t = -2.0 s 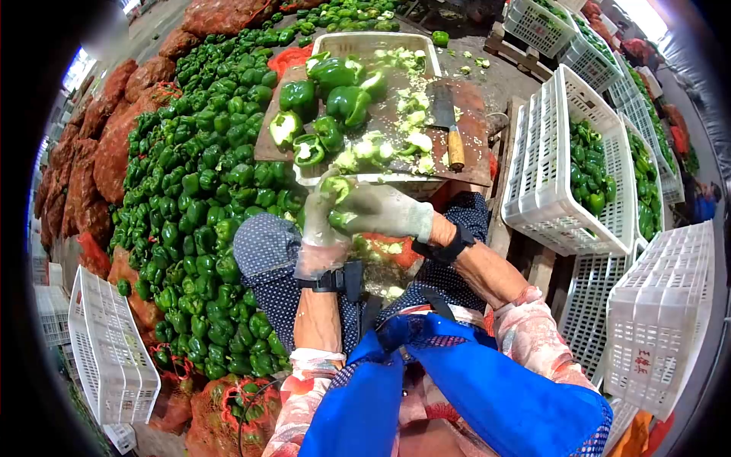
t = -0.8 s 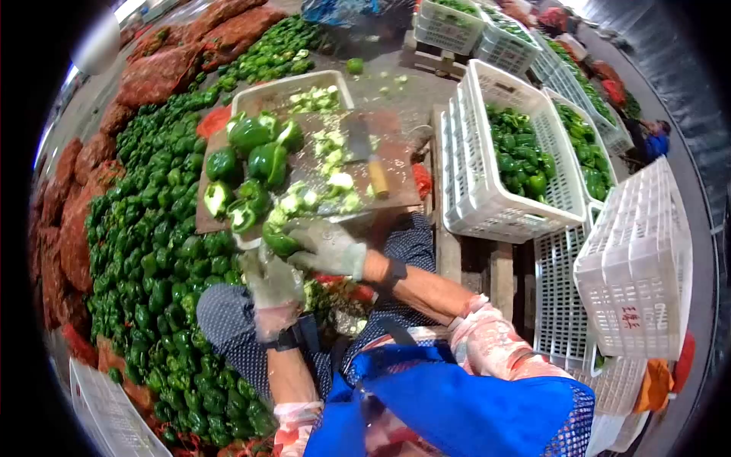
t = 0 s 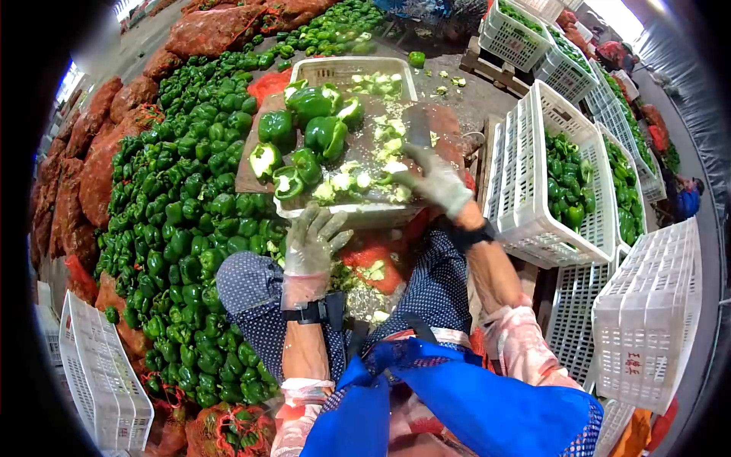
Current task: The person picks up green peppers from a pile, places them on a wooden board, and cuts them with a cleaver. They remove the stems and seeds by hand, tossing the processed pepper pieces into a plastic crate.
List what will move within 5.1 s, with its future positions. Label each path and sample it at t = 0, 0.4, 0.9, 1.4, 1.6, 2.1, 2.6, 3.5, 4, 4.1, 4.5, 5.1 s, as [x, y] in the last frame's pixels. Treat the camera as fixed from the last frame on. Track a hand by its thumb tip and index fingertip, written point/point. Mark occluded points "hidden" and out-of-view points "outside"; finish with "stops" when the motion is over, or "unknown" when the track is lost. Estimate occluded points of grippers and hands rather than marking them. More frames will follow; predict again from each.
green pepper half: [351, 113] [351, 113] [351, 113] [345, 96] [357, 123] [323, 239] [337, 236] [313, 237] [318, 217] [312, 220] [369, 214] hidden
bunch of pale pepper scraps: [352, 179] [340, 173] [367, 116] hidden hidden hidden hidden hidden hidden hidden hidden hidden
left hand: [294, 218]/[317, 206] [297, 216]/[313, 204] [309, 207]/[328, 198] [315, 201]/[331, 195] [314, 200]/[332, 196] [304, 225]/[323, 211] [335, 239]/[340, 214] [292, 213]/[313, 198] [301, 217]/[321, 208] [308, 220]/[315, 207] [326, 223]/[353, 210] [333, 217]/[348, 209]
right hand: [399, 174]/[408, 147] [336, 183]/[358, 146] [368, 120]/[375, 100] [343, 98]/[341, 85] [356, 107]/[356, 96] [338, 249]/[320, 224] [329, 256]/[334, 232] [369, 193]/[363, 162] [324, 261]/[330, 250] [337, 260]/[333, 245] [386, 216]/[382, 206] [387, 133]/[392, 130]

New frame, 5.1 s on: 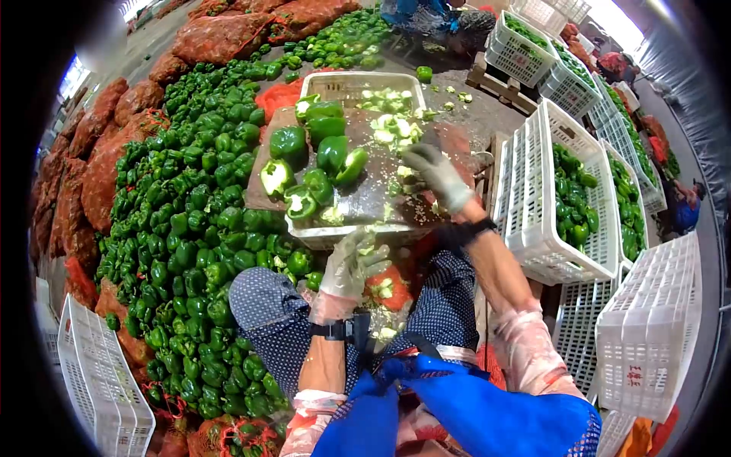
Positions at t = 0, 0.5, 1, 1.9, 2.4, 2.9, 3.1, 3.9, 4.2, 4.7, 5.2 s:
green pepper half: [351, 167] [368, 211] [363, 242] [370, 239] [334, 243] [349, 249] [360, 248] [388, 241] [607, 200] hidden hidden
green pepper half: [332, 154] [332, 154] [332, 154] [332, 154] [332, 154] [332, 154] [332, 154] [332, 154] [332, 154] [358, 191] [355, 244]
pale pepper core with stem: hidden hidden hidden hidden [425, 118] [436, 136] stops
left hand: [350, 240]/[364, 231] [337, 235]/[360, 225] [355, 235]/[357, 214] [367, 242]/[371, 225] [311, 233]/[334, 219] [337, 239]/[348, 222] [356, 239]/[362, 222] [344, 242]/[375, 226] [338, 242]/[360, 229] [326, 236]/[341, 227] [328, 239]/[349, 226]
right hand: [406, 157]/[409, 152] [385, 201]/[383, 188] [378, 248]/[374, 238] [371, 254]/[373, 238] [404, 187]/[404, 159] [370, 262]/[369, 248] [366, 252]/[373, 239] [408, 257]/[399, 232] [551, 194]/[534, 180] [359, 203]/[355, 169] [378, 235]/[374, 214]

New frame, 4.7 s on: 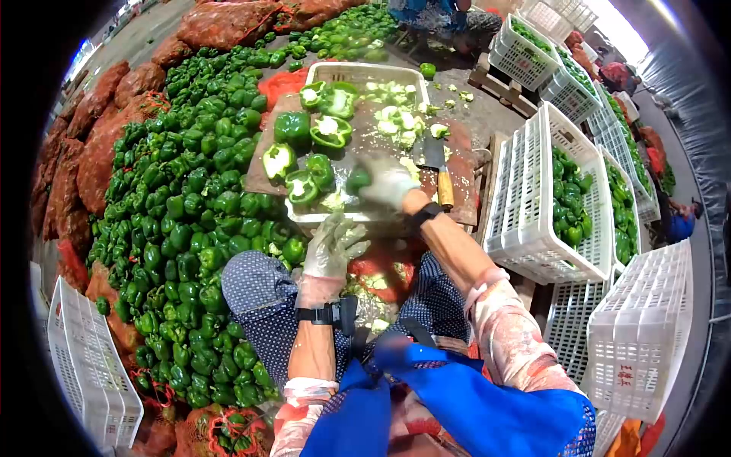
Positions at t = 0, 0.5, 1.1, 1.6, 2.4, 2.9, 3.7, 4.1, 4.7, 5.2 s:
green pepper half: [360, 179] [357, 232] [368, 239] [358, 241] [568, 181] hidden hidden hidden hidden hidden
green pepper half: [320, 170] [320, 170] [320, 170] [320, 170] [320, 170] [316, 166] [325, 160] [396, 146] stops
green pepper half: [300, 187] [300, 187] [300, 187] [300, 187] [300, 187] [300, 187] [300, 187] [301, 187] [318, 233] [327, 236]
green pepper half: [330, 131] [330, 131] [330, 131] [330, 131] [330, 131] [330, 131] [330, 131] [351, 130] stops
left hand: [328, 221]/[342, 213] [330, 223]/[352, 212] [360, 235]/[359, 211] [354, 232]/[358, 213] [338, 233]/[354, 220] [319, 228]/[333, 216] [309, 224]/[321, 213] [304, 223]/[317, 214] [309, 238]/[316, 217] [328, 237]/[328, 210]
right hand: [361, 190]/[359, 157] [380, 221]/[377, 200] [359, 263]/[359, 241] [374, 240]/[377, 228] [564, 198]/[554, 181] [314, 178]/[325, 144] [332, 178]/[323, 155] [317, 183]/[314, 165] [319, 244]/[314, 217] [358, 242]/[352, 229]

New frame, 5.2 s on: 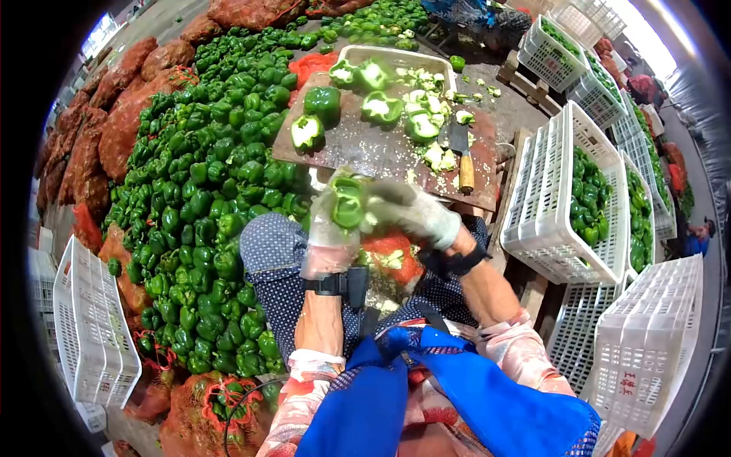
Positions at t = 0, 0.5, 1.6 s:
green pepper half: [421, 127] [421, 127] [353, 196]
green pepper half: [348, 202] [439, 174] hidden
left hand: [349, 200]/[351, 175] [363, 194]/[383, 185] [343, 191]/[356, 176]
right hand: [378, 207]/[373, 195] [446, 181]/[440, 171] [374, 215]/[370, 196]

